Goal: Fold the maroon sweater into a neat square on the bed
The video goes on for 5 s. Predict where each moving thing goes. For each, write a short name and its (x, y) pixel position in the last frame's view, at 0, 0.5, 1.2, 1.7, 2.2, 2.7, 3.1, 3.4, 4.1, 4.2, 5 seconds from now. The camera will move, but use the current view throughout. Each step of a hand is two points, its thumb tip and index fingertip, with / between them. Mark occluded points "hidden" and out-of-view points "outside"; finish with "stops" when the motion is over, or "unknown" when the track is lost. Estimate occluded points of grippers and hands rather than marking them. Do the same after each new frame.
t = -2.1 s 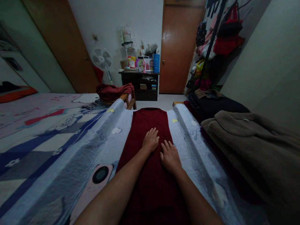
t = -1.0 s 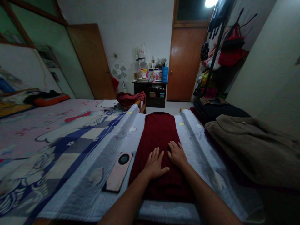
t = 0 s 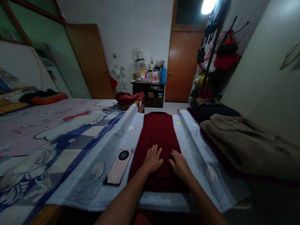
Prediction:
left hand: (162, 160)/(161, 149) (161, 160)/(161, 149) (164, 171)/(166, 165) (166, 174)/(166, 165) (164, 174)/(165, 164) (163, 172)/(162, 159) (159, 173)/(157, 158) (154, 175)/(151, 160) (146, 174)/(144, 160) (146, 175)/(144, 161) (155, 171)/(154, 159)
right hand: (170, 161)/(170, 154) (167, 168)/(167, 157) (168, 170)/(167, 159) (174, 179)/(171, 166) (171, 166)/(166, 159) (169, 170)/(165, 161) stops

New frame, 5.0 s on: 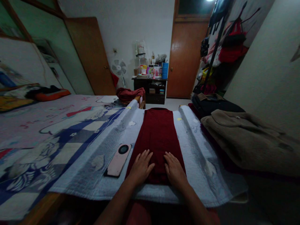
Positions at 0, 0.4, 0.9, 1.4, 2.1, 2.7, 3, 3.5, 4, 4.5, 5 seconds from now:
left hand: (153, 165)/(153, 154) (151, 169)/(150, 155) (156, 161)/(158, 150) (161, 164)/(162, 155) (161, 166)/(163, 155) unknown
right hand: (167, 164)/(163, 156) (167, 165)/(163, 156) (167, 165)/(163, 156) (167, 166)/(164, 156) (166, 168)/(166, 157) (170, 171)/(172, 158) (170, 172)/(173, 159) (174, 154)/(173, 147) (165, 154)/(169, 144) (169, 149)/(176, 142) (165, 143)/(167, 136)

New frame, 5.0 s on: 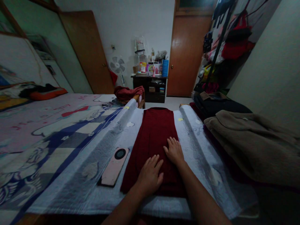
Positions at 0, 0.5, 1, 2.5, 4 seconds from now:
left hand: (162, 174)/(163, 161) (161, 139)/(166, 135) (166, 139)/(165, 133) (163, 137)/(162, 132) (165, 132)/(163, 128)
right hand: (165, 146)/(167, 139) (165, 147)/(167, 139) (166, 147)/(169, 139) (165, 136)/(167, 130) (169, 134)/(173, 128)

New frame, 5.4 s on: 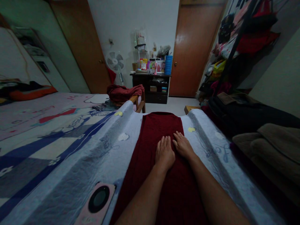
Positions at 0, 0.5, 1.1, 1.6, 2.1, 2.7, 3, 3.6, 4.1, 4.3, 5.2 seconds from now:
left hand: (170, 150)/(169, 138) (171, 151)/(170, 139) (172, 151)/(170, 139) (172, 152)/(171, 139) (171, 151)/(170, 139) (171, 151)/(169, 139) (171, 151)/(166, 138) (169, 151)/(163, 135) (170, 151)/(165, 137) stops
right hand: (173, 141)/(174, 134) (174, 135)/(176, 129) (174, 129)/(178, 123) (174, 125)/(178, 121) (175, 123)/(178, 120) (174, 123)/(177, 120) (176, 122)/(178, 120) (165, 134)/(167, 130) (165, 133)/(169, 125) (166, 132)/(170, 125) (171, 128)/(171, 123)

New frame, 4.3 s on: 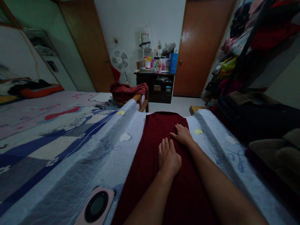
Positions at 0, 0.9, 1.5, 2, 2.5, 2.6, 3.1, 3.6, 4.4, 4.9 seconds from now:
right hand: (170, 133)/(174, 126) (176, 129)/(177, 124) (171, 134)/(174, 131) (173, 131)/(175, 125) (173, 130)/(178, 124) (173, 130)/(178, 124) (179, 127)/(180, 124) (176, 131)/(178, 130) (176, 143)/(175, 137) (175, 143)/(179, 136)

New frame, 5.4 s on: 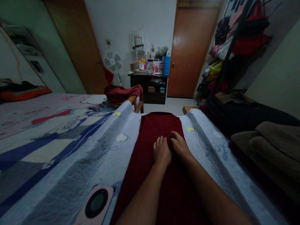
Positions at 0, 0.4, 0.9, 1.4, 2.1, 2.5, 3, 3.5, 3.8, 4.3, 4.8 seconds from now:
left hand: (165, 147)/(166, 138) (165, 145)/(166, 138) (165, 146)/(166, 138) (164, 144)/(164, 137) (161, 143)/(160, 137) (163, 142)/(162, 138) (161, 135)/(160, 131) (160, 135)/(157, 130) (161, 133)/(158, 131) (156, 129)/(152, 124) (155, 126)/(150, 123)
right hand: (173, 139)/(170, 131) (170, 142)/(169, 136) (176, 139)/(170, 134) (171, 145)/(166, 138) (169, 145)/(164, 138) (169, 145)/(164, 138) (170, 146)/(165, 138) (168, 146)/(164, 138) stops

